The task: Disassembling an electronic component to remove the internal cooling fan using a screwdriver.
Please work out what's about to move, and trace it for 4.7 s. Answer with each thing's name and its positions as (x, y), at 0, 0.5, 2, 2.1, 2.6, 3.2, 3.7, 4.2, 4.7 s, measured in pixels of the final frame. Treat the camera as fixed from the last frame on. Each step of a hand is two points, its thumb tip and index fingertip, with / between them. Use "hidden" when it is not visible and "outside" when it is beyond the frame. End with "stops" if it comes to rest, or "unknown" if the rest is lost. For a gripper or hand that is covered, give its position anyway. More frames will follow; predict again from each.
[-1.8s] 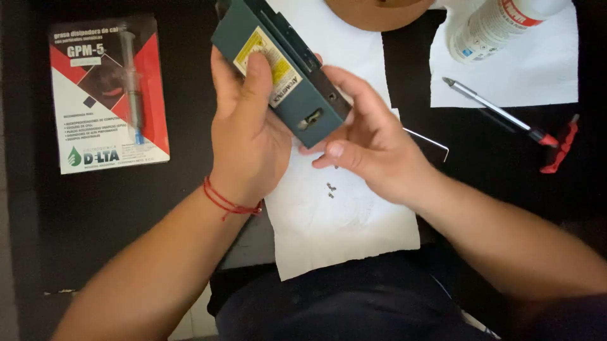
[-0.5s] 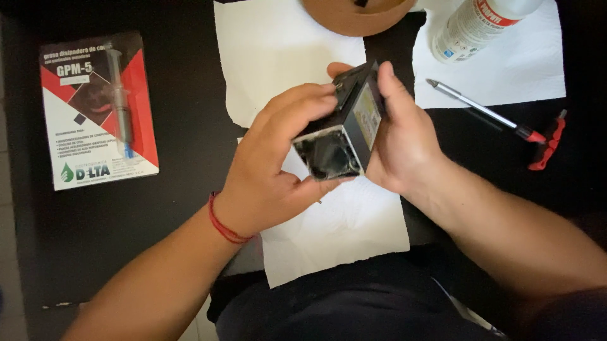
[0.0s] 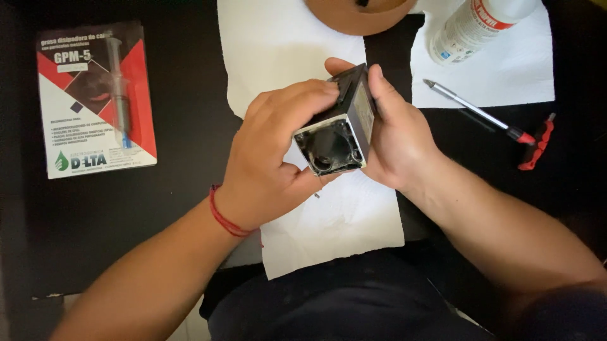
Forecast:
dark teal laser module housing: (340, 121) (333, 131) (308, 97) (299, 90) (278, 78) (281, 83) (291, 72) (275, 76) (269, 74)
left hand: (347, 157)/(335, 99) (349, 158)/(330, 89) (318, 132)/(293, 61) (303, 119)/(280, 56) (253, 70)/(254, 37) (269, 83)/(260, 54) (264, 85)/(270, 53) (235, 60)/(281, 40) (225, 76)/(262, 44)
right hand: (375, 67)/(331, 65) (367, 76)/(332, 89) (353, 93)/(314, 89) (350, 98)/(310, 99) (353, 98)/(304, 102) (346, 108)/(305, 106) (345, 123)/(342, 85) (327, 152)/(337, 86) (344, 122)/(357, 104)

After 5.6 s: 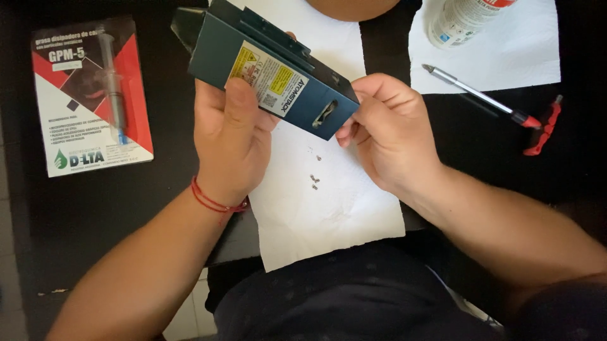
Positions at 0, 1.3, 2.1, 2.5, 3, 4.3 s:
dark teal laser module housing: (272, 70) (270, 92) (304, 98) (306, 107) (358, 73) (354, 77)
left hand: (237, 89)/(246, 38) (221, 85)/(281, 54) (262, 75)/(287, 50) (265, 53)/(304, 56) (299, 116)/(314, 60) (298, 121)/(302, 58)
right hand: (348, 107)/(342, 100) (327, 133)/(336, 122) (341, 101)/(296, 69) (334, 111)/(288, 100) (367, 79)/(334, 78) (372, 83)/(371, 50)

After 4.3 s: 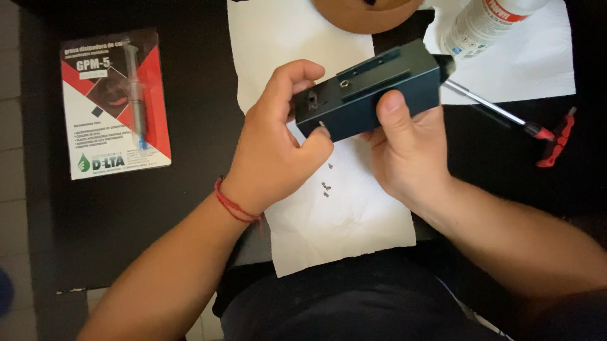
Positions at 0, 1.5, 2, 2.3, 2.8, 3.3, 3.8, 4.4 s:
dark teal laser module housing: (370, 92) (428, 114) (438, 123) (440, 122) (445, 119) (444, 124) (451, 121) (440, 112)
bunch of tiny screws: (326, 189) (326, 189) (326, 189) (337, 196) hidden hidden hidden (289, 80)
left hand: (314, 133)/(320, 74) (338, 185)/(361, 93) (335, 168)/(324, 174) (324, 181)/(317, 195) (320, 192)/(316, 206) (328, 194)/(328, 195) (283, 78)/(297, 74) (310, 138)/(310, 136)
right hand: (389, 99)/(386, 67) (441, 144)/(463, 79) (461, 151)/(500, 75) unknown

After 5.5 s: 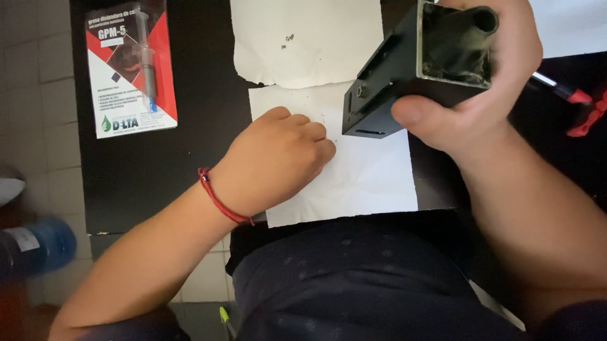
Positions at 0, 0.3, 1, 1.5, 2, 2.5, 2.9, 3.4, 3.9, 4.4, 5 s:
dark teal laser module housing: (415, 71) (418, 68) (410, 29) (363, 87) (383, 82) (392, 58) (371, 70) (371, 54) (353, 60) (353, 56) (351, 54)
left hand: (309, 148)/(304, 164) (307, 135)/(295, 137) (298, 84)/(318, 40) (337, 130)/(338, 80) (341, 146)/(341, 81) (349, 140)/(328, 79) (351, 167)/(310, 107) (341, 128)/(306, 70) (314, 115)/(309, 71) (313, 114)/(306, 28) (310, 117)/(300, 43)
right hand: (402, 105)/(452, 6) (403, 104)/(450, 12) (464, 48)/outside (345, 137)/(406, 38) (419, 125)/outside (424, 58)/outside (414, 56)/(373, 7) (412, 57)/(394, 0) (377, 52)/(346, 41) (386, 62)/(359, 31) (406, 56)/(343, 38)

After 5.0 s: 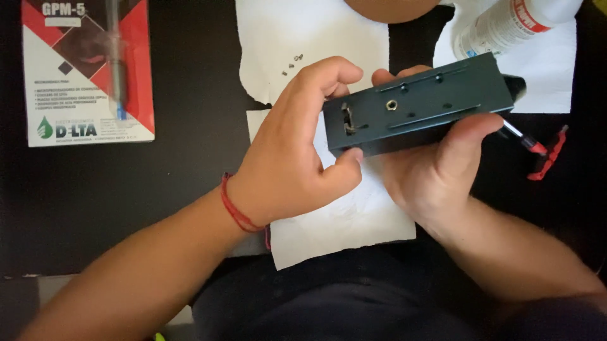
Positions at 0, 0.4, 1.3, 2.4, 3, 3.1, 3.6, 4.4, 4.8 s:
dark teal laser module housing: (417, 104) (408, 113) (430, 112) (433, 89) (444, 87) (447, 87) (458, 93) (470, 89) (481, 90)
finned heatsink core with cooling fan: hidden hidden hidden (377, 129) hidden hidden hidden (367, 126) (368, 120)
left hand: (351, 156)/(357, 81) (331, 161)/(365, 104) (361, 168)/(347, 138) (368, 132)/(352, 125) (355, 118)/(351, 112) (355, 120)/(352, 111) (349, 124)/(350, 118) stops
right hand: (492, 123)/(404, 84) (464, 141)/(377, 93) (509, 131)/(396, 92) (517, 61)/(416, 60) (529, 87)/(436, 62) (528, 91)/(445, 61) (541, 113)/(446, 63) (555, 106)/(488, 46) (575, 106)/(488, 52)

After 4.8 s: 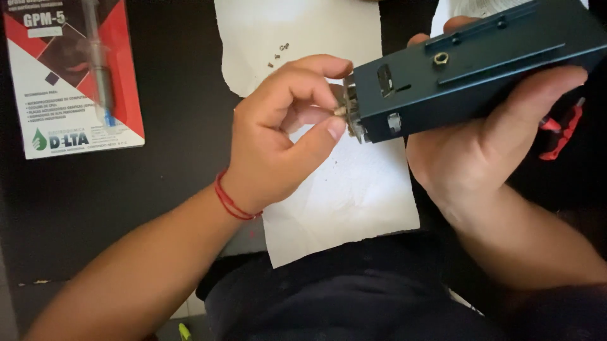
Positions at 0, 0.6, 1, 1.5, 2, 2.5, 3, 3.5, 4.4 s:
dark teal laser module housing: (469, 71) (472, 78) (476, 70) (459, 76) (461, 76) (478, 68) (531, 45) (487, 50) (539, 66)
finned heatsink core with cooling fan: (351, 112) (349, 111) (351, 118) (333, 135) (334, 128) (329, 115) (347, 109) (338, 175) (345, 174)
left hand: (335, 120)/(331, 113) (362, 145)/(345, 61) (357, 146)/(350, 72) (325, 156)/(358, 101) (345, 151)/(332, 114) (339, 127)/(341, 104) (323, 124)/(337, 97) (328, 182)/(342, 164) (338, 186)/(349, 174)
right hand: (574, 84)/(476, 27) (576, 90)/(515, 22) (578, 72)/(495, 23) (556, 81)/(464, 36) (557, 72)/(469, 31) (586, 81)/(523, 14) outside outside/(467, 16) (524, 32)/(461, 16)

